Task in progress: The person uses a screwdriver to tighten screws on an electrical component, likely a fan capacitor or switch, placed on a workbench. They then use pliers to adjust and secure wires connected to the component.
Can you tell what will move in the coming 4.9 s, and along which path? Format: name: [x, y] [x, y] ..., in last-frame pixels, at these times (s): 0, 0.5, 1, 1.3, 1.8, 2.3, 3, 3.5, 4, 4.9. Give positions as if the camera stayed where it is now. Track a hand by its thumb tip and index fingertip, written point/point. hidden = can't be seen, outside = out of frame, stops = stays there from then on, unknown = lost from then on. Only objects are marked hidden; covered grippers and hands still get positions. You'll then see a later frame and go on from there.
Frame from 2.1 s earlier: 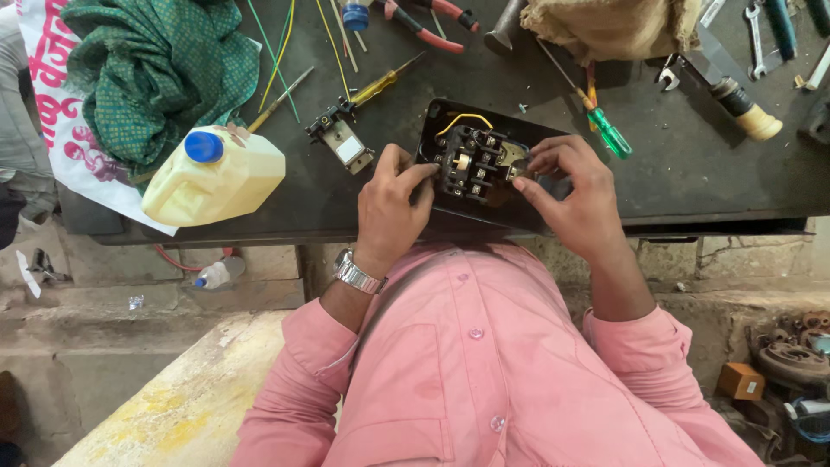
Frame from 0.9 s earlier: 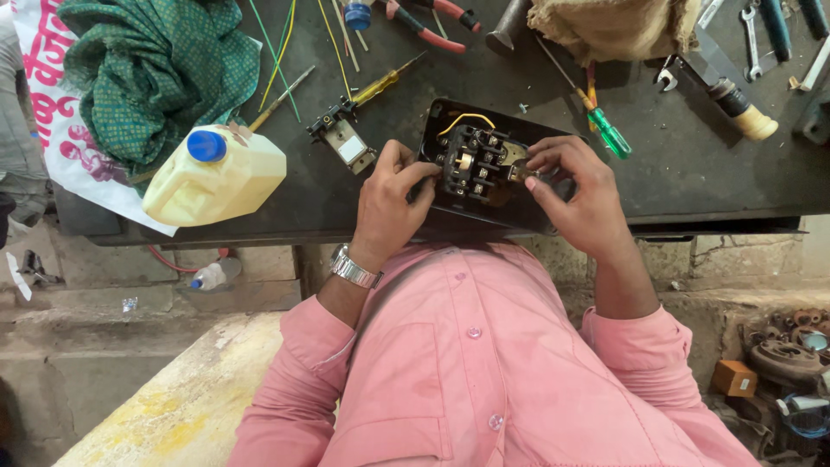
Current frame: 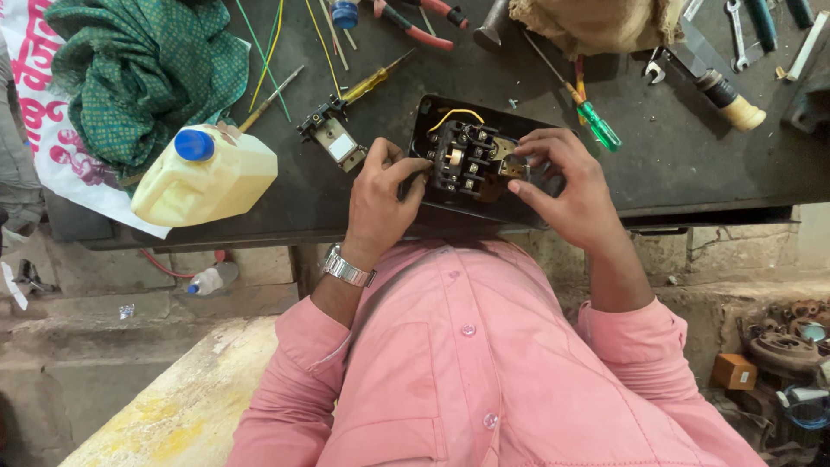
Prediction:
green-handled screwdriver: [585, 110] [585, 110] [585, 110] [608, 96] [495, 190] [419, 179] [368, 205] [381, 192] [374, 193] [387, 176]
right hand: [516, 188]/[520, 157] [561, 167]/[561, 151] [596, 155]/[614, 127] [631, 125]/[648, 110] [604, 217]/[616, 161] [489, 166]/[490, 116] [403, 207]/[399, 167] [440, 179]/[417, 150] [421, 205]/[406, 161] [437, 175]/[410, 145]

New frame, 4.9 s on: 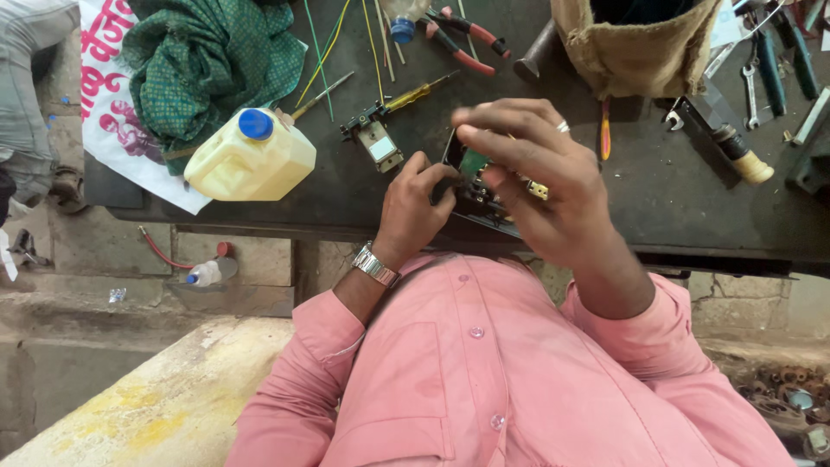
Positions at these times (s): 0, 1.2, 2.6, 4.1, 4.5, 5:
green-handled screwdriver: [472, 165] [484, 169] [471, 245] [531, 158] [512, 162] [518, 158]
black electrical switch box with yellow wire: [503, 184] [504, 185] [526, 188] [475, 201] stops
left hand: [452, 191]/[455, 176] [452, 193]/[456, 178] [463, 206]/[459, 180] [558, 403]/[593, 375] [592, 439]/[631, 425] [544, 373]/[570, 368]
right hand: [488, 180]/[473, 148] [495, 183]/[481, 146] [464, 257]/[454, 235] [529, 159]/[570, 134] [518, 167]/[564, 129] [525, 168]/[581, 127]

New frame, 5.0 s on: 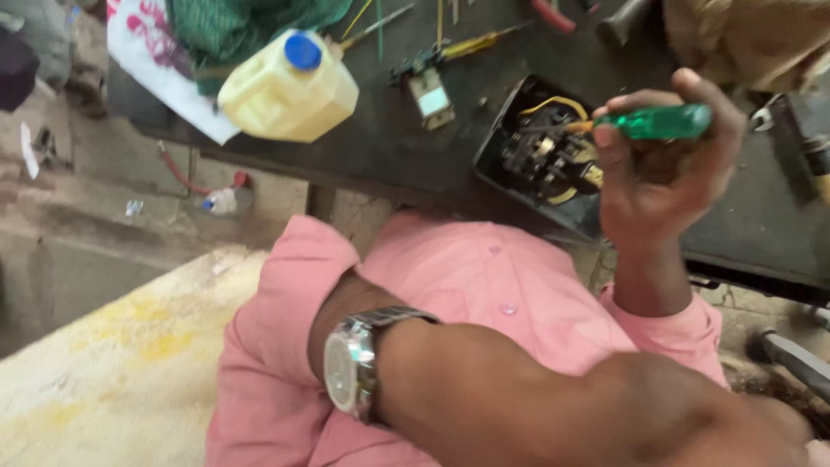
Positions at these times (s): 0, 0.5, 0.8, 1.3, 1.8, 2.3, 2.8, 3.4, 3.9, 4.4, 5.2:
green-handled screwdriver: [599, 125] [624, 118] [619, 112] [604, 112] [609, 117] [602, 130] [606, 134] [606, 137] [614, 145] [607, 140] [595, 132]
black electrical switch box with yellow wire: [551, 160] [567, 164] [567, 166] [562, 167] [564, 161] [568, 160] [568, 159] [570, 162] stops
left hand: [623, 364]/[663, 364] [516, 130]/[532, 116] [514, 126]/[534, 115] [510, 136]/[531, 109] [508, 139]/[525, 124] [510, 149]/[523, 135] [513, 158]/[521, 136] [512, 153]/[523, 134] [514, 146]/[519, 139] [516, 151]/[521, 136] [513, 141]/[527, 128]
right hand: [605, 137]/[687, 96] [623, 121]/[730, 81] [616, 118]/[723, 67] [582, 118]/[675, 68] [579, 122]/[680, 74] [576, 137]/[671, 97] [582, 146]/[681, 115] [589, 158]/[672, 118] [583, 172]/[597, 138] [610, 175]/[615, 143] [617, 161]/[627, 119]

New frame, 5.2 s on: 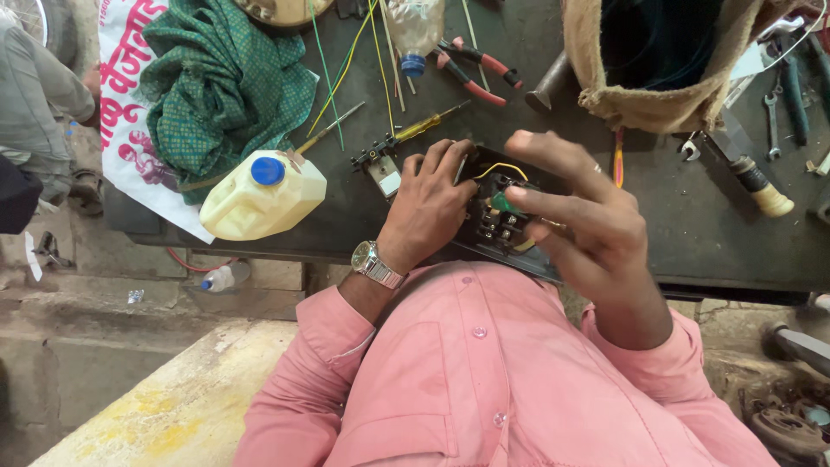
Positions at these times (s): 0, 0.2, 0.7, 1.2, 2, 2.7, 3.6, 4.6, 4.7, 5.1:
green-handled screwdriver: [502, 202] [514, 216] [525, 223] [518, 229] [518, 246] [524, 239] [519, 248] [535, 211] stops
black electrical switch box with yellow wire: [516, 214] [515, 218] [523, 254] [521, 261] [527, 271] [531, 273] [527, 272] [539, 234] stops
left hand: [461, 201]/[472, 189] [464, 211]/[474, 195] [471, 226]/[481, 208] [472, 229]/[480, 212] [472, 231]/[480, 215] [474, 231]/[484, 213] [471, 233]/[481, 212] [468, 216]/[474, 202] [469, 217]/[475, 200] [467, 215]/[480, 197]
right hand: [526, 221]/[520, 192] [538, 227]/[540, 212] [554, 235]/[556, 204] [544, 233]/[538, 209] [550, 263]/[533, 242] [542, 252]/[526, 232] [550, 266]/[533, 240] [565, 205]/[569, 190] [563, 205]/[569, 188] [558, 203]/[568, 187]

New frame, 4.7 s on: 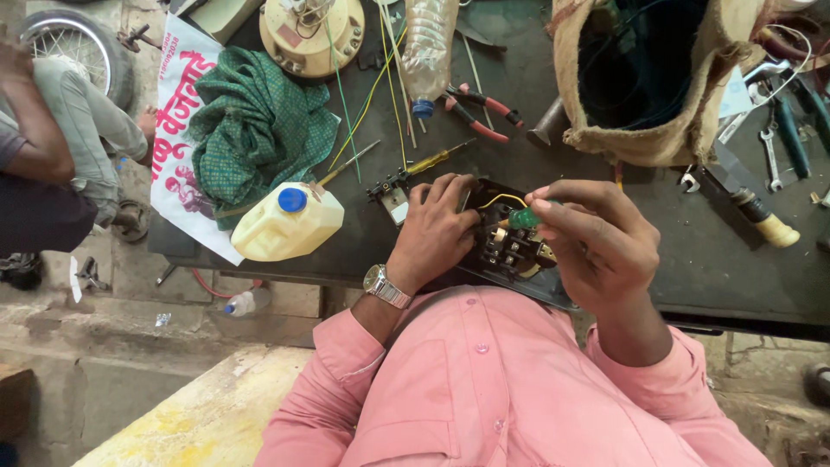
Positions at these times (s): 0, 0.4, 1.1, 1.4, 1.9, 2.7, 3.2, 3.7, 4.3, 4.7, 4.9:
green-handled screwdriver: [514, 221] [512, 218] [500, 223] [498, 235] [498, 224] [507, 225] [544, 217] [540, 214] [512, 195] stops
black electrical switch box with yellow wire: [519, 243] [516, 242] [511, 240] [511, 241] [511, 242] [510, 245] [523, 242] [523, 242] [507, 233] stops
left hand: [470, 237]/[475, 221] [467, 235]/[479, 218] [468, 232]/[478, 221] [469, 233]/[474, 223] [467, 232]/[474, 220] [468, 235]/[474, 219] [456, 209]/[457, 200] [440, 193]/[451, 178] [463, 215]/[476, 203] stops
right hand: [539, 217]/[539, 201] [536, 217]/[540, 200] [506, 239]/[518, 216] [497, 255]/[499, 220] [507, 237]/[510, 204] [513, 224]/[519, 204] [591, 211]/[599, 194] [576, 209]/[582, 194] [534, 184]/[540, 172] [528, 182]/[540, 173] [527, 183]/[538, 174]

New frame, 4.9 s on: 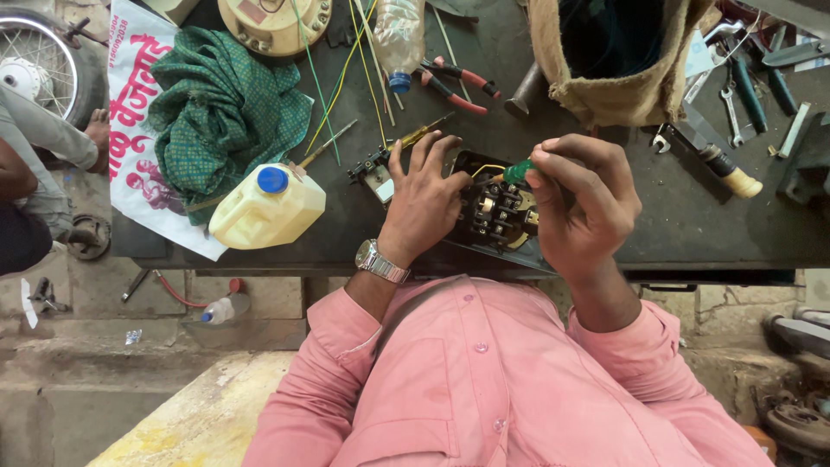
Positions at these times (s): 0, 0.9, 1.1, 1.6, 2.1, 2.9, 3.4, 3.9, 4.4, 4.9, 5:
green-handled screwdriver: [510, 174] [500, 176] [500, 178] [496, 179] [485, 177] [501, 181] [497, 202] stops
black electrical switch box with yellow wire: [504, 214] [500, 208] [499, 208] [502, 205] [486, 198] [512, 213] [515, 216] [513, 220] stops
left hand: [456, 201]/[466, 186] [456, 199]/[465, 184] [457, 198]/[464, 184] [459, 195]/[464, 180] [418, 192]/[419, 177] [470, 261]/[460, 256] [475, 217]/[476, 198] [466, 230]/[463, 220] [470, 224]/[466, 203] [473, 216]/[467, 204] [473, 216]/[466, 204]
right hand: [528, 164]/[540, 155] [518, 170]/[529, 163] [518, 174]/[527, 168] [498, 195]/[515, 173] [503, 175]/[495, 163] [524, 175]/[522, 151] [511, 221]/[509, 193] [516, 220]/[514, 196] [511, 223]/[510, 193] [508, 221]/[513, 195] [518, 208]/[514, 192]

